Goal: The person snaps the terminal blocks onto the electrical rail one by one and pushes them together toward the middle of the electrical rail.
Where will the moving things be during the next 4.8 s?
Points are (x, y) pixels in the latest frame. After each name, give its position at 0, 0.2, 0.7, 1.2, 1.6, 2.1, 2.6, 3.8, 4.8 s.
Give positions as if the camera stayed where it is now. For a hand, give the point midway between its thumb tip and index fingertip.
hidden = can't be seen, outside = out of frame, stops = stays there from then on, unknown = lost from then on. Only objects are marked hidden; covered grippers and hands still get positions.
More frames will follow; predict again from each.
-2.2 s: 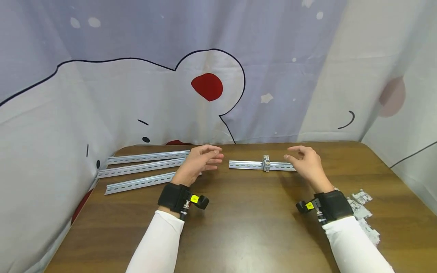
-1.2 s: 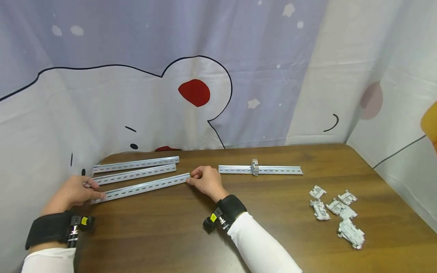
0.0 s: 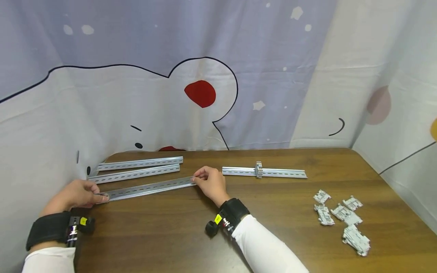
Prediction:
slotted metal DIN rail: (148, 189) (151, 188) (171, 196) (218, 207) (228, 210) (228, 209) stops
gray terminal block: (324, 214) (324, 214) (324, 214) (324, 214) (324, 214) (324, 214) hidden (293, 201) (278, 201)
left hand: (104, 197) (106, 197) (127, 202) (172, 206) (184, 210) (187, 208) (200, 221) (200, 234) (200, 235)
right hand: (192, 176) (194, 175) (210, 186) (257, 198) (269, 201) (269, 201) (303, 197) (288, 194) (275, 194)

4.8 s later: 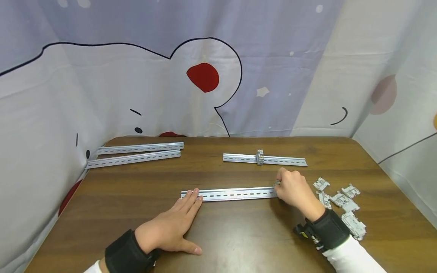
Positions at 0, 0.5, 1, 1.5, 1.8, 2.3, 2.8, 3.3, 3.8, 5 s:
gray terminal block: (279, 189) (279, 190) (276, 190) (257, 190) (244, 191) (228, 192) stops
right hand: (276, 182) (275, 183) (274, 185) (255, 187) (241, 188) (226, 189) (225, 187) (254, 168) (306, 164) (318, 182)

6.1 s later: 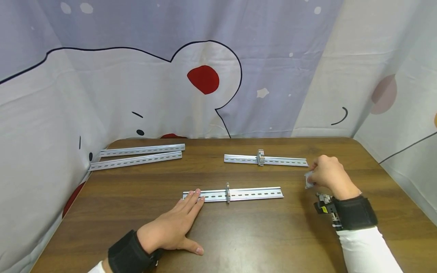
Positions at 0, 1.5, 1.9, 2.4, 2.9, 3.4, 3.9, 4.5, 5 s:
gray terminal block: (310, 180) (281, 192) (280, 191) (279, 191) (279, 190) (270, 190) (252, 191) (237, 192) (232, 192)
right hand: (305, 177) (281, 184) (282, 181) (275, 184) (276, 186) (268, 187) (249, 188) (237, 190) (230, 190)

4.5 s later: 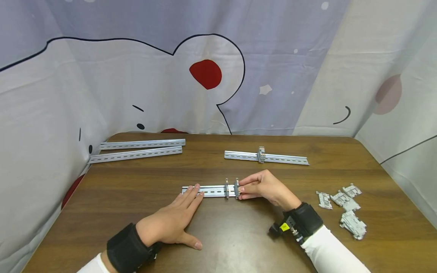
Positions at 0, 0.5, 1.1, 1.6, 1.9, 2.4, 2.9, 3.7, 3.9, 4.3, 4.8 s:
gray terminal block: (324, 200) (324, 200) (324, 200) (324, 200) (324, 200) (324, 200) (324, 200) (310, 187) (307, 186) (307, 184) (288, 186)
right hand: (236, 187) (230, 187) (228, 187) (228, 188) (232, 189) (271, 176) (323, 192) (308, 185) (303, 184) (300, 180) (283, 180)

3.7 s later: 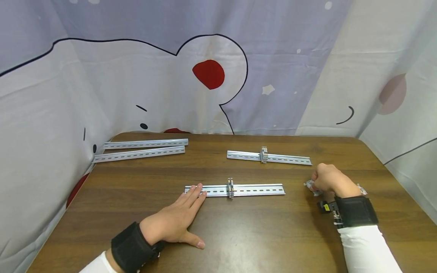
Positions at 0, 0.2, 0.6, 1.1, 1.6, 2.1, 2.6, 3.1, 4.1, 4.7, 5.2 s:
gray terminal block: (313, 187) (310, 186) (309, 184) (290, 186) (285, 188) (282, 187) (281, 186) (282, 185) (271, 185) (253, 186) (239, 186)
right hand: (311, 185) (306, 184) (302, 180) (286, 180) (281, 181) (281, 177) (279, 176) (281, 182) (269, 184) (251, 186) (238, 186)

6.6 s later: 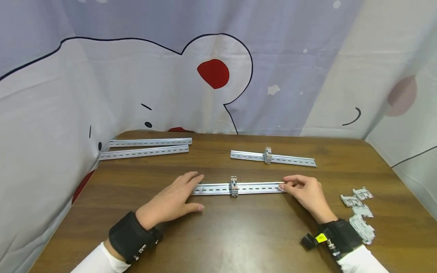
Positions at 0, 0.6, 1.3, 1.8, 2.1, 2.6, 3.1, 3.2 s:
slotted metal DIN rail: (238, 188) (239, 186) (241, 172) (238, 166) stops
gray terminal block: (231, 187) (232, 187) (236, 170) (233, 164) stops
gray terminal block: (234, 187) (234, 187) (238, 170) (235, 165) stops
gray terminal block: (236, 187) (237, 187) (240, 170) (237, 165) stops
left hand: (202, 190) (194, 186) (199, 166) (198, 161) (198, 160) (195, 157) (151, 139) (142, 139)
right hand: (277, 181) (280, 180) (280, 169) (276, 164) (276, 165) (279, 163) (260, 153) (253, 152)

